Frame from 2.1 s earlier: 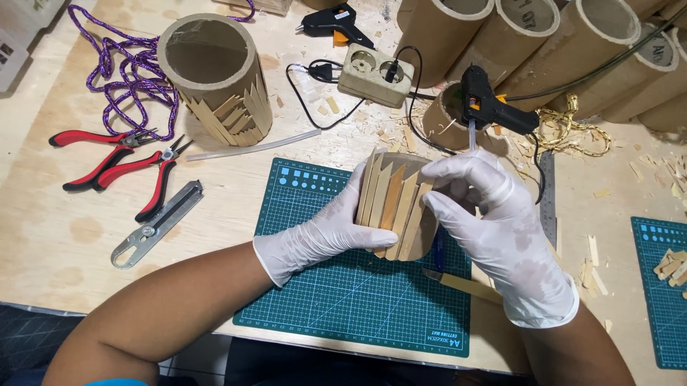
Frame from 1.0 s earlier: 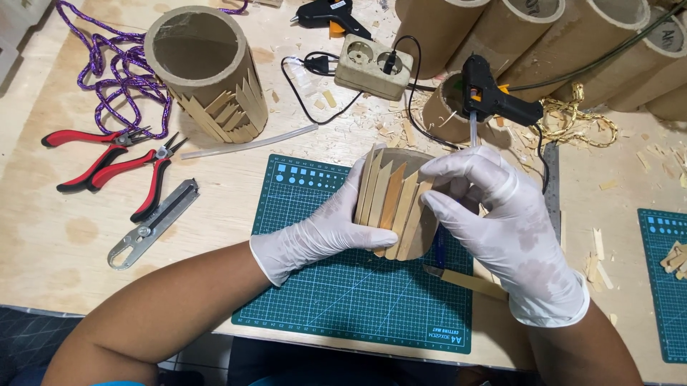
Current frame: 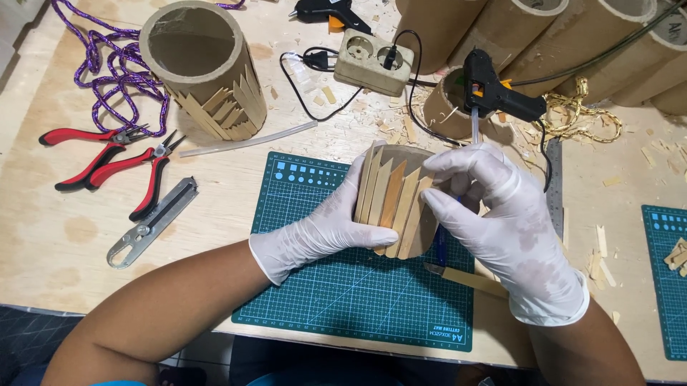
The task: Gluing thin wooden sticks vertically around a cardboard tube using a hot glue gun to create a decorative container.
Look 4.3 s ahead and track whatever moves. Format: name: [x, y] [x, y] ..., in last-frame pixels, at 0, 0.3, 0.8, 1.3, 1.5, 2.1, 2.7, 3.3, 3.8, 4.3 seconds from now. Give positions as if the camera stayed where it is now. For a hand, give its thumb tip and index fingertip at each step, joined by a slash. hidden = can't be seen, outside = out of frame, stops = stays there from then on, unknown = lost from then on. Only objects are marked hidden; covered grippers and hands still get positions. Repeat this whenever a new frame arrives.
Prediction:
thin pointed wooden stick: [413, 214] [410, 206] [410, 206] [410, 203] [410, 202] [409, 207] [410, 204] [408, 204] [410, 203] [392, 210]
left hand: [392, 236]/[383, 145] [388, 228]/[377, 146] [387, 227]/[377, 146] [386, 225]/[375, 145] [387, 223]/[373, 145] [385, 229]/[375, 146] [386, 227]/[375, 144] [393, 232]/[373, 145] [395, 232]/[374, 142] [392, 222]/[375, 138]
right hand: [427, 194]/[431, 169] [419, 231]/[425, 202] [409, 232]/[414, 208] [405, 229]/[411, 204] [404, 227]/[411, 203] [415, 236]/[418, 213] [401, 233]/[411, 209] [402, 238]/[415, 200] [403, 234]/[414, 198] [423, 226]/[433, 183]

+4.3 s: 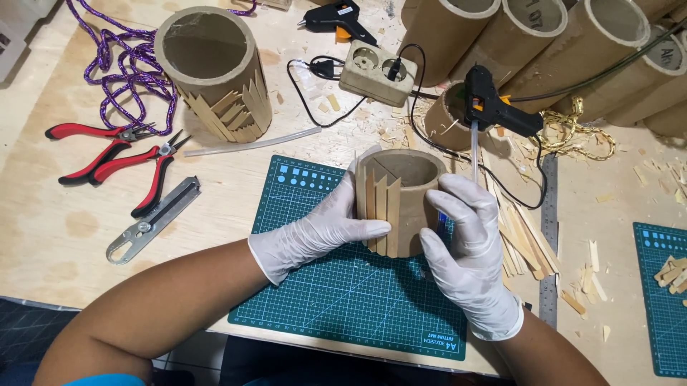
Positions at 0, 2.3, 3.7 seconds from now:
black hot glue gun with glue stick: [488, 103] [479, 244] [465, 248]
thin pointed wooden stick: [393, 218] [387, 199] [388, 202]
right hand: [423, 234]/[434, 193] [474, 274]/[471, 266] [461, 275]/[463, 265]

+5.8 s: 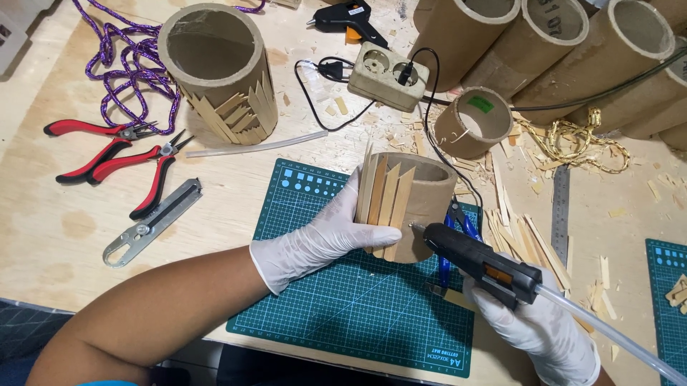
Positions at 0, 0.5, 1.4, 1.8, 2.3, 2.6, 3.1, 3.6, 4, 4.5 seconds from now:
short cardboard tube with vertical sticks: [407, 207] [406, 206] [396, 191] [393, 183] [386, 187] [379, 183] [389, 193] [404, 213] stops
black hot glue gun with glue stick: [484, 264] [485, 264] [472, 271] [456, 269] [531, 189] [510, 113] [499, 112] stops
thin pointed wooden stick: [398, 214] [398, 214] [399, 212] [404, 208] [389, 205] [379, 195] [383, 202] [395, 217] [400, 217] [401, 217]
thin pointed wooden stick: hidden hidden hidden hidden hidden hidden hidden hidden [445, 252] [426, 234]
left hand: [394, 234]/[385, 165] [393, 234]/[385, 165] [397, 239]/[367, 147] [399, 232]/[356, 135] [391, 231]/[363, 147] [390, 215]/[362, 140] [383, 229]/[372, 153] [393, 242]/[387, 160] [398, 243]/[390, 167] [402, 243]/[388, 168]
right hand: [480, 290]/[471, 264] [482, 295]/[474, 265] [471, 287]/[469, 263] [463, 292]/[469, 252] [525, 229]/[534, 191] [508, 150]/[517, 106] [516, 217]/[510, 205] [522, 242]/[506, 223] [471, 236]/[468, 217] [445, 204]/[449, 181]

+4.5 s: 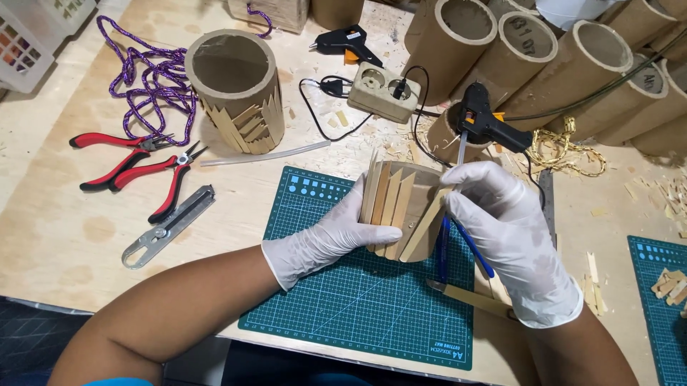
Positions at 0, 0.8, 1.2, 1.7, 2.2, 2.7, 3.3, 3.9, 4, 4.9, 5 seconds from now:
right hand: [440, 197]/[442, 177] [434, 198]/[431, 185] [446, 199]/[439, 196] [444, 194]/[438, 189] [442, 197]/[437, 196] [442, 192]/[435, 189] [438, 192]/[432, 188] [437, 191]/[433, 184] [435, 192]/[434, 182] [436, 192]/[438, 189] [438, 191]/[438, 190]

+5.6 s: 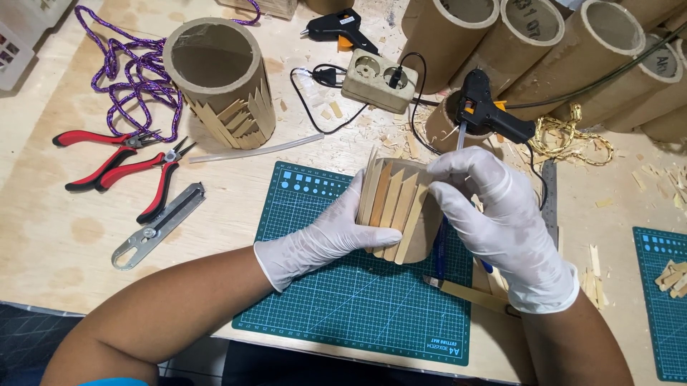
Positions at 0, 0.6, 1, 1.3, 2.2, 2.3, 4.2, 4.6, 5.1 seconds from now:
right hand: [435, 187]/[435, 172] [418, 223]/[430, 183] [403, 244]/[423, 201] [405, 244]/[424, 200] stops

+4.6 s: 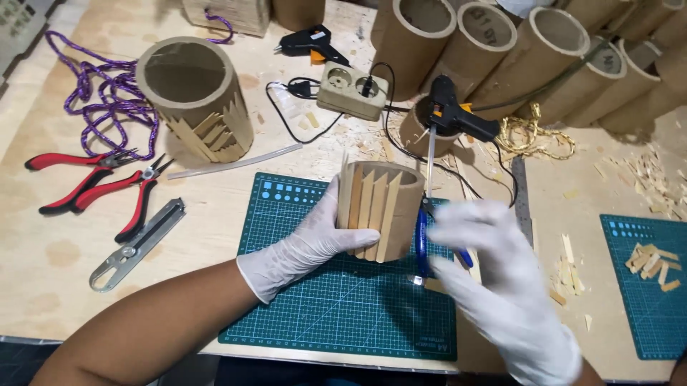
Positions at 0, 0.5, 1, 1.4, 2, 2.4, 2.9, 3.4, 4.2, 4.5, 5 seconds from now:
black hot glue gun with glue stick: [451, 110] [451, 110] [451, 110] [451, 110] [451, 110] [451, 110] [451, 110] [451, 110] [548, 108] [472, 240] [455, 239]
thin pointed wooden stick: [377, 216] [378, 215] [379, 215] [380, 215] [371, 209] [367, 212] [364, 213] [357, 203] stops
thin pointed wooden stick: [389, 218] [391, 216] [391, 216] [392, 215] [384, 210] [378, 214] [375, 216] [369, 204] stops
left hand: [375, 234]/[362, 169] [374, 234]/[360, 170] [375, 235]/[362, 171] [376, 234]/[360, 171] [379, 230]/[363, 165] [373, 236]/[360, 168] [369, 229]/[359, 170] [363, 218]/[356, 166] stops
right hand: [438, 264]/[438, 245] [383, 250]/[398, 206] [385, 249]/[397, 206] [385, 249]/[397, 205] [405, 238]/[421, 189] [401, 243]/[415, 197] [399, 247]/[412, 205] [450, 196]/[444, 166] [501, 163]/[513, 140] [457, 263]/[467, 240] [448, 267]/[444, 269]

